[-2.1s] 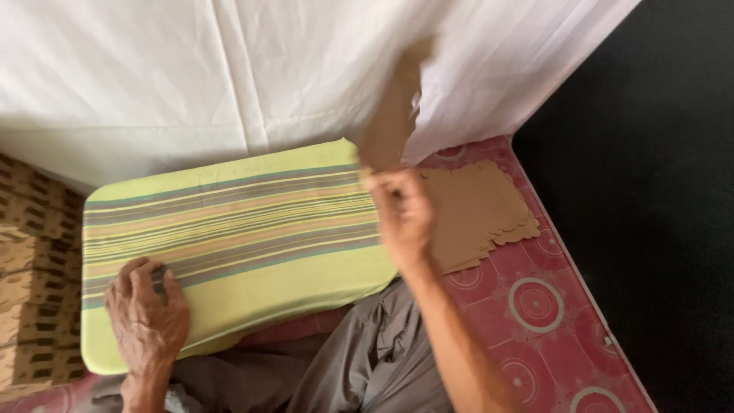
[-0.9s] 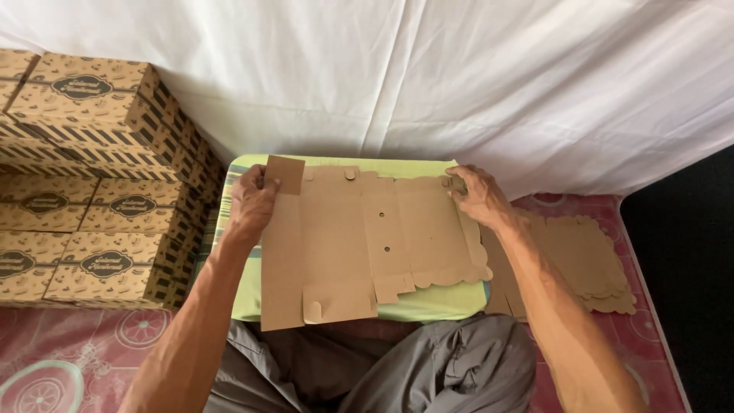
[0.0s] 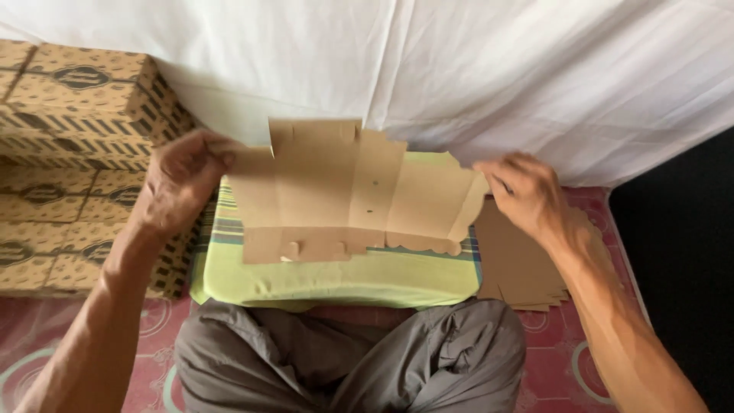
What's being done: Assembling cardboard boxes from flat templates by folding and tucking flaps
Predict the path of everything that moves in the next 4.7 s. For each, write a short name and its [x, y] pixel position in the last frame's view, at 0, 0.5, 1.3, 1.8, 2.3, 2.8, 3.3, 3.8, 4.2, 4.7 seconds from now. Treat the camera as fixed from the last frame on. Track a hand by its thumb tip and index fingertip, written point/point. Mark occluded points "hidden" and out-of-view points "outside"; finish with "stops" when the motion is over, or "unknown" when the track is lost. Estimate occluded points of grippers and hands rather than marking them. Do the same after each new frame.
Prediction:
printed brown cardboard box template: [353, 197] [346, 219] [353, 226] [348, 230] [348, 224] [348, 229] [348, 226] [346, 228] [345, 230] [347, 235]
left hand: [223, 168]/[238, 157] [267, 164]/[262, 198] [332, 208]/[306, 207] [330, 209]/[306, 212] [314, 207]/[292, 210] [296, 212]/[266, 195] [296, 209]/[274, 195] [296, 210]/[280, 195] [289, 220]/[294, 203] [287, 260]/[302, 242]
right hand: [489, 174]/[478, 165] [487, 217]/[474, 215] [469, 210]/[465, 197] [414, 212]/[397, 188] [402, 220]/[399, 205] [405, 212]/[411, 199] [413, 213]/[411, 195] [407, 230]/[381, 221] [409, 235]/[391, 232] [396, 270]/[376, 262]

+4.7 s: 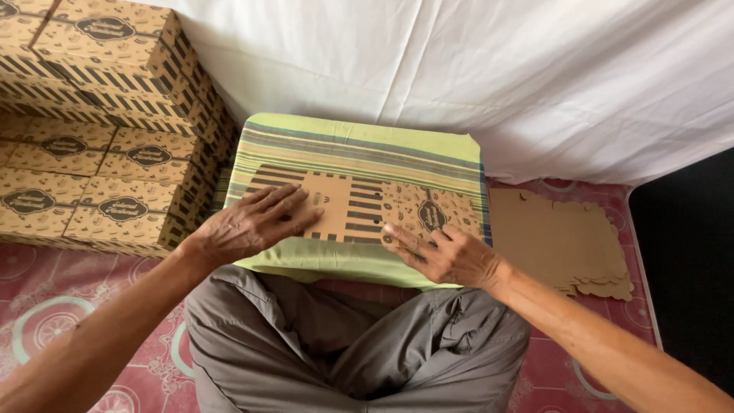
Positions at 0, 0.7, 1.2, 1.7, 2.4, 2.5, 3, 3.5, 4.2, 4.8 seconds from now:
left hand: [301, 228]/[318, 212] [327, 239]/[330, 208] [339, 226]/[331, 191] [338, 224]/[330, 191] [337, 224]/[330, 190] [341, 223]/[337, 188] [376, 197]/[371, 167] [298, 177]/[280, 151] [389, 216]/[396, 187] [398, 273]/[392, 236]
right hand: [409, 248]/[390, 238] [402, 248]/[385, 241] [426, 252]/[412, 239] [462, 254]/[449, 235] [375, 217]/[387, 179] [378, 215]/[388, 178] [392, 211]/[398, 179] [420, 204]/[436, 175] [421, 206]/[431, 175] [423, 209]/[434, 174]

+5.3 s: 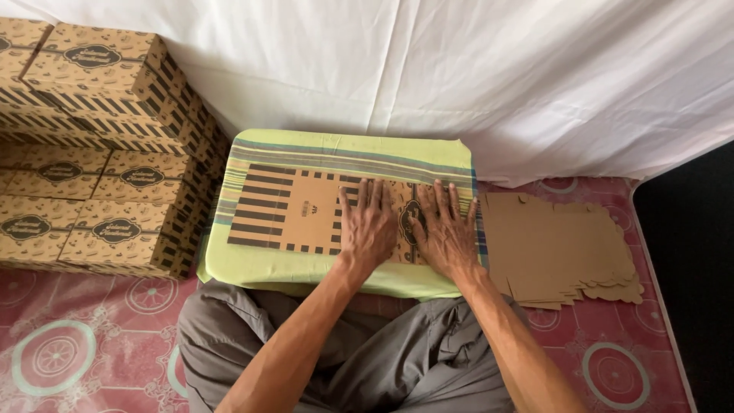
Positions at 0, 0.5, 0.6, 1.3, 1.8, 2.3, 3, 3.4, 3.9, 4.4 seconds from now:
left hand: [393, 210]/[386, 187] [392, 212]/[387, 181] [379, 210]/[377, 182] [300, 201]/[298, 178] [344, 210]/[348, 178] [355, 183]/[346, 180] [364, 183]/[361, 186] [290, 175]/[285, 182] [223, 160]/[231, 172] [395, 251]/[384, 273]
right hand: [411, 220]/[419, 189] [399, 219]/[400, 189] [399, 218]/[399, 187] [397, 217]/[401, 188] [399, 219]/[399, 189] [380, 226]/[397, 187] [381, 229]/[399, 190] [381, 231]/[399, 192] [385, 227]/[399, 192] [393, 218]/[399, 188]

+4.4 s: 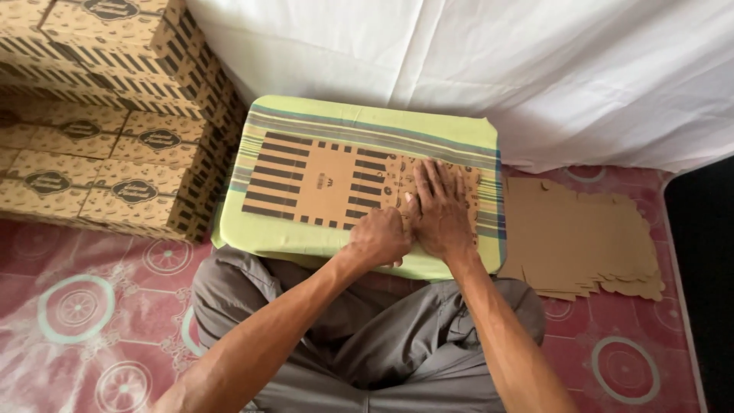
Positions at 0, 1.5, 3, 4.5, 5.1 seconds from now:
left hand: [407, 231]/[395, 252] [394, 194]/[395, 166] unknown
right hand: [408, 196]/[416, 166] [402, 204]/[416, 168] [393, 240]/[406, 240] [389, 193]/[397, 165] [466, 170]/[462, 169]

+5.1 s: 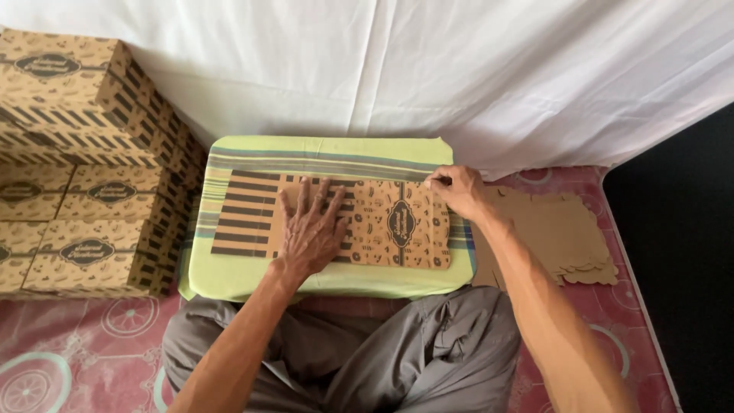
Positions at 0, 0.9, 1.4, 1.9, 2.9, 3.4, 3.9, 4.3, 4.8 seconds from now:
left hand: [343, 222]/[343, 190] [375, 221]/[373, 191] [376, 223]/[374, 191] [375, 223]/[373, 191] [376, 225]/[375, 193] [262, 201]/[250, 179] [341, 265]/[346, 229] [322, 228]/[318, 217] [308, 227]/[306, 222]
right hand: [432, 183]/[428, 183] [381, 186]/[406, 188] [412, 195]/[429, 191] [437, 200]/[454, 197] [383, 229]/[379, 197] [367, 240]/[379, 199] [373, 230]/[378, 199] [382, 224]/[380, 197] [383, 225]/[383, 197]

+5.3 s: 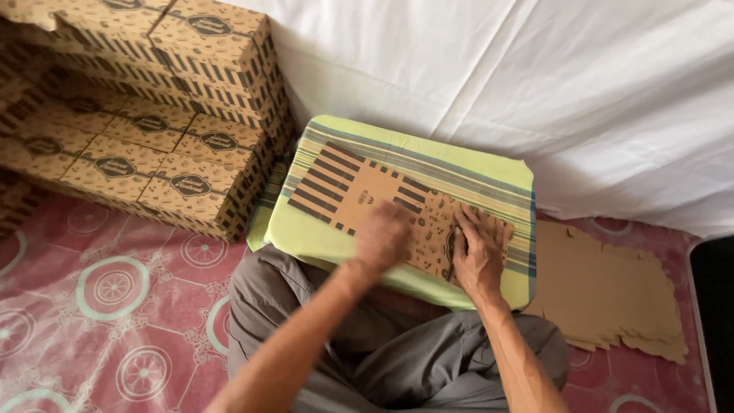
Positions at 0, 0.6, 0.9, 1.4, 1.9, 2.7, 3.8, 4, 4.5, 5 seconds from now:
printed brown cardboard box template: [400, 213] [398, 211] [393, 211] [394, 211] [385, 216] [385, 218] [396, 215] stops
left hand: [418, 243]/[408, 237] [406, 233]/[410, 228] [440, 260]/[449, 252] [332, 194]/[333, 186] [441, 219]/[445, 225] [451, 229]/[454, 227] [381, 177]/[383, 173] [445, 202]/[446, 202] [410, 183]/[414, 181] [324, 155]/[325, 144]
right hand: [458, 231]/[454, 212] [463, 238]/[453, 213] [472, 240]/[460, 219] [449, 233]/[453, 214] [474, 235]/[474, 202] [471, 241]/[475, 210] [457, 232]/[470, 210] [461, 234]/[481, 209] [471, 235]/[487, 209] [468, 236]/[486, 210]

